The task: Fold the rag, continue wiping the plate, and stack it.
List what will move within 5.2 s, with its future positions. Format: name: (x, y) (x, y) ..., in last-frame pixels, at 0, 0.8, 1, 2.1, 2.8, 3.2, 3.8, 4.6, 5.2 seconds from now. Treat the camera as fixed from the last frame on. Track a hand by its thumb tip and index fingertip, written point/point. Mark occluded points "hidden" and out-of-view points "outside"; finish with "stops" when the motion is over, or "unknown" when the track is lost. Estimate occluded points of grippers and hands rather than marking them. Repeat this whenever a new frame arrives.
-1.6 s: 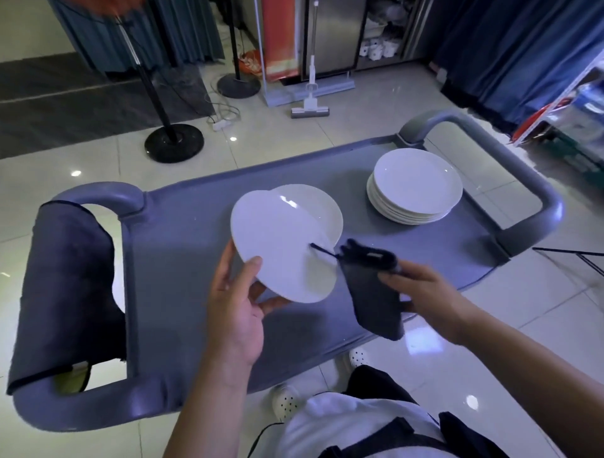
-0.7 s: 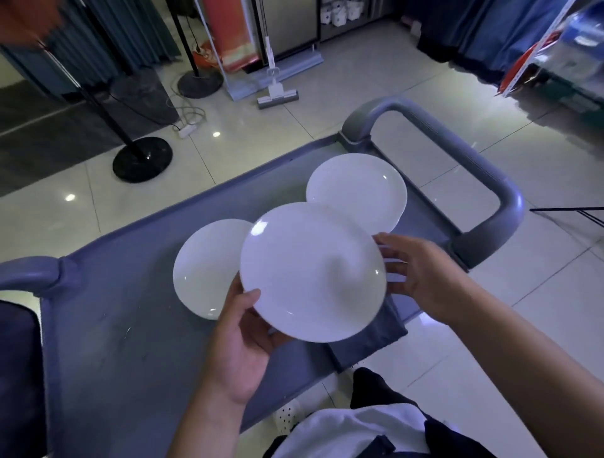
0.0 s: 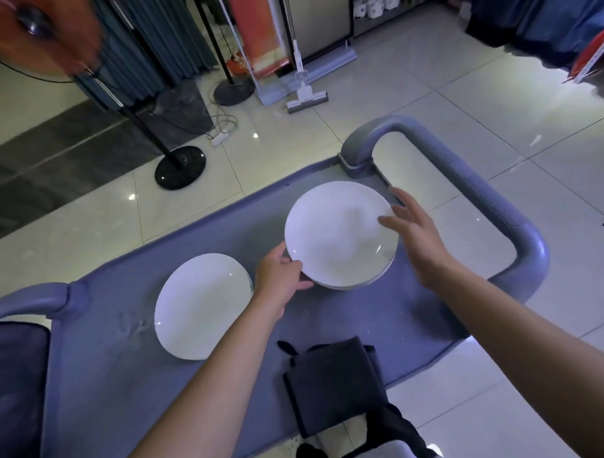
dark gray rag: (334, 385) (334, 385) (334, 385) (334, 385) (334, 385) (334, 385) (327, 364) (122, 338) (191, 368)
white round plate: (203, 304) (197, 307) (190, 309) (134, 344) (142, 392) (131, 371) (143, 367) (119, 339) (100, 349)
left hand: (297, 266)/(296, 238) (183, 332)/(162, 315) (179, 343)/(170, 328) (165, 380)/(167, 381) (109, 415)/(119, 386) (105, 408)/(119, 366) (121, 415)/(130, 365) (122, 389)/(105, 323) (88, 421)/(58, 362)
right hand: (375, 220)/(385, 188) (249, 315)/(256, 284) (241, 310)/(242, 306) (156, 343)/(139, 302) (225, 356)/(218, 329) (318, 441)/(319, 399) (328, 409)/(315, 383) (116, 327)/(89, 325) (201, 367)/(174, 382)

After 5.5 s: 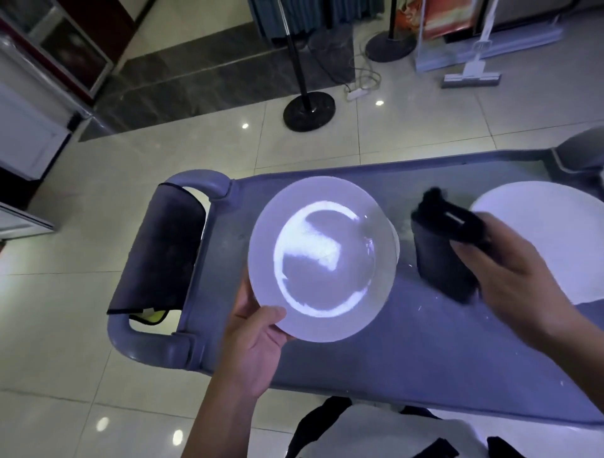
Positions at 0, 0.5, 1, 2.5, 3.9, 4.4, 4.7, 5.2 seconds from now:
dark gray rag: (447, 246) (328, 222) (354, 282) (307, 260) (425, 328) (311, 247) (198, 262) (258, 312)
white round plate: (322, 259) (352, 278) (301, 250) (283, 249) (309, 272) (311, 270) (270, 248) (277, 259)
left hand: (290, 313)/(278, 251) (318, 327)/(311, 258) (282, 310)/(271, 254) (290, 282)/(270, 232) (294, 320)/(304, 262) (298, 324)/(313, 275) (271, 317)/(285, 256) (244, 275)/(291, 267)
right hand: (450, 236)/(438, 236) (306, 284)/(308, 208) (349, 316)/(337, 270) (325, 318)/(302, 270) (466, 309)/(456, 304) (326, 223)/(320, 233) (216, 286)/(218, 286) (286, 358)/(270, 325)

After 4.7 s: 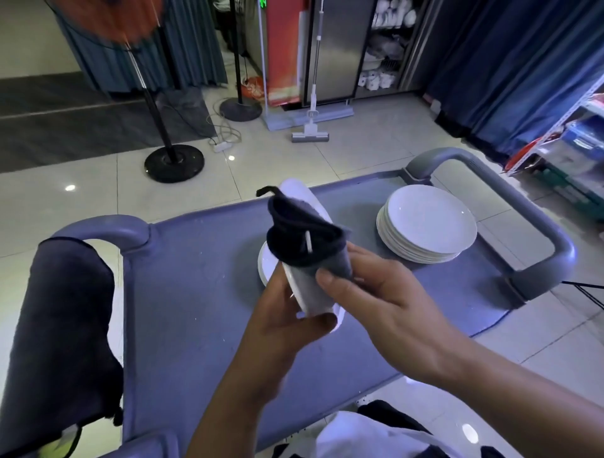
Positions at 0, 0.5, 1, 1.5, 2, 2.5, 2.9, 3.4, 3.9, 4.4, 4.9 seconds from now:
dark gray rag: (308, 250) (334, 305) (417, 321) (327, 241) (349, 252) (379, 270) (282, 288) (300, 321) (419, 264) (401, 264) (454, 278)
white round plate: (310, 247) (314, 259) (287, 277) (353, 309) (293, 276) (266, 282) (267, 301) (263, 292) (319, 282) (366, 263) (392, 269)
left hand: (337, 310)/(323, 253) (296, 279)/(317, 268) (256, 284)/(264, 264) (313, 316)/(325, 285) (280, 301)/(269, 259) (272, 318)/(263, 278) (276, 318)/(273, 276) (236, 316)/(269, 289) (282, 275)/(301, 256) (349, 247)/(356, 246) (390, 250)/(338, 237)
right hand: (320, 275)/(302, 285) (367, 340)/(332, 323) (422, 286)/(405, 299) (352, 271)/(331, 262) (349, 283)/(333, 274) (384, 250)/(370, 261) (284, 312)/(282, 315) (328, 359)/(297, 325) (418, 270)/(408, 275) (427, 286)/(409, 249) (439, 277)/(432, 265)

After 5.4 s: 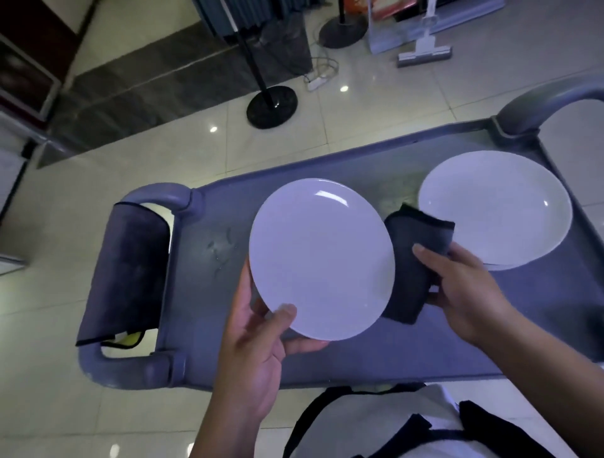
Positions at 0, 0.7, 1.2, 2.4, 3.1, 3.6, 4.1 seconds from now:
dark gray rag: (415, 263) (282, 266) (297, 333) (291, 297) (457, 315) (418, 354) (418, 354)
white round plate: (322, 259) (299, 283) (248, 275) (228, 286) (263, 276) (320, 273) (433, 245)
left hand: (297, 314)/(269, 249) (280, 344)/(257, 271) (225, 336)/(201, 287) (208, 329)/(192, 285) (238, 297)/(233, 263) (285, 290)/(286, 248) (376, 258)/(387, 212)
right hand: (414, 248)/(406, 240) (273, 264)/(261, 261) (300, 340)/(288, 362) (262, 379)/(242, 300) (435, 351)/(424, 320) (416, 330)/(416, 315) (548, 235)/(533, 231)

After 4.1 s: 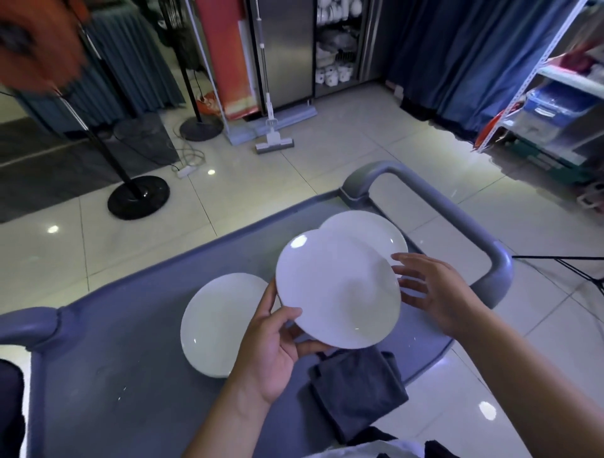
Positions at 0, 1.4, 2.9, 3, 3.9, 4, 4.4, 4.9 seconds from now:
white round plate: (338, 288) (362, 246) stops
white round plate: (223, 323) (223, 323) (226, 329) (226, 329) (235, 323) (250, 340) (240, 374) (207, 405)
left hand: (303, 313)/(299, 272) (303, 278)/(295, 269) (209, 341)/(199, 314) (207, 345)/(185, 319) (198, 379)/(199, 357) (194, 387)/(212, 369) (188, 429)/(205, 378) outside/(179, 411)
right hand: (399, 259)/(391, 259) (369, 267)/(368, 240) (254, 322)/(263, 317) (256, 320)/(266, 316) (247, 324)/(242, 278) (282, 332)/(279, 287) (321, 367)/(317, 349) (360, 383)/(345, 355)

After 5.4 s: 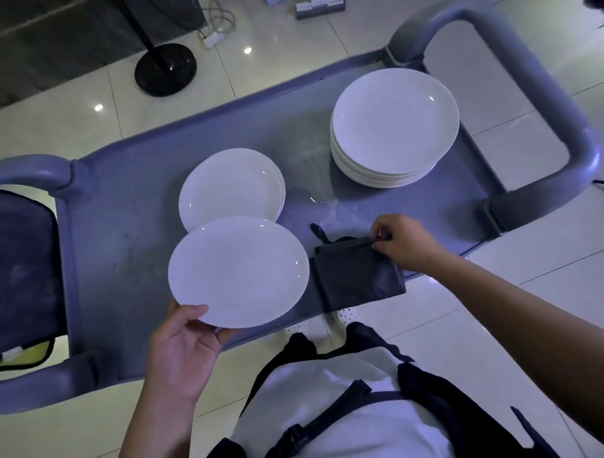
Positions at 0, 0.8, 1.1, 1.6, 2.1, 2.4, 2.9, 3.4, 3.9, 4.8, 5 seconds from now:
dark gray rag: (359, 272) (363, 272) (363, 273) (366, 275) (366, 274) (366, 270) (373, 245) (267, 184) (141, 215) (285, 202) (196, 87)
white round plate: (239, 272) (262, 266) (262, 259) (265, 252) (259, 243) (260, 241) (229, 229) (175, 241) (145, 221) (149, 203) (189, 198)
left hand: (209, 308)/(205, 272) (232, 298)/(231, 261) (230, 288)/(232, 252) (233, 279)/(237, 248) (226, 271)/(233, 239) (228, 267)/(235, 235) (211, 279)/(203, 221) (178, 291)/(160, 214) (156, 263)/(135, 198) (145, 266)/(124, 212) (175, 260)/(160, 203)
right hand: (379, 247)/(378, 242) (395, 244)/(387, 242) (400, 249)/(391, 246) (409, 268)/(409, 260) (356, 326)/(348, 287) (348, 316)/(346, 284) (386, 223)/(379, 231) (267, 161)/(252, 160) (130, 207)/(110, 216) (271, 178)/(276, 174) (228, 126)/(167, 97)

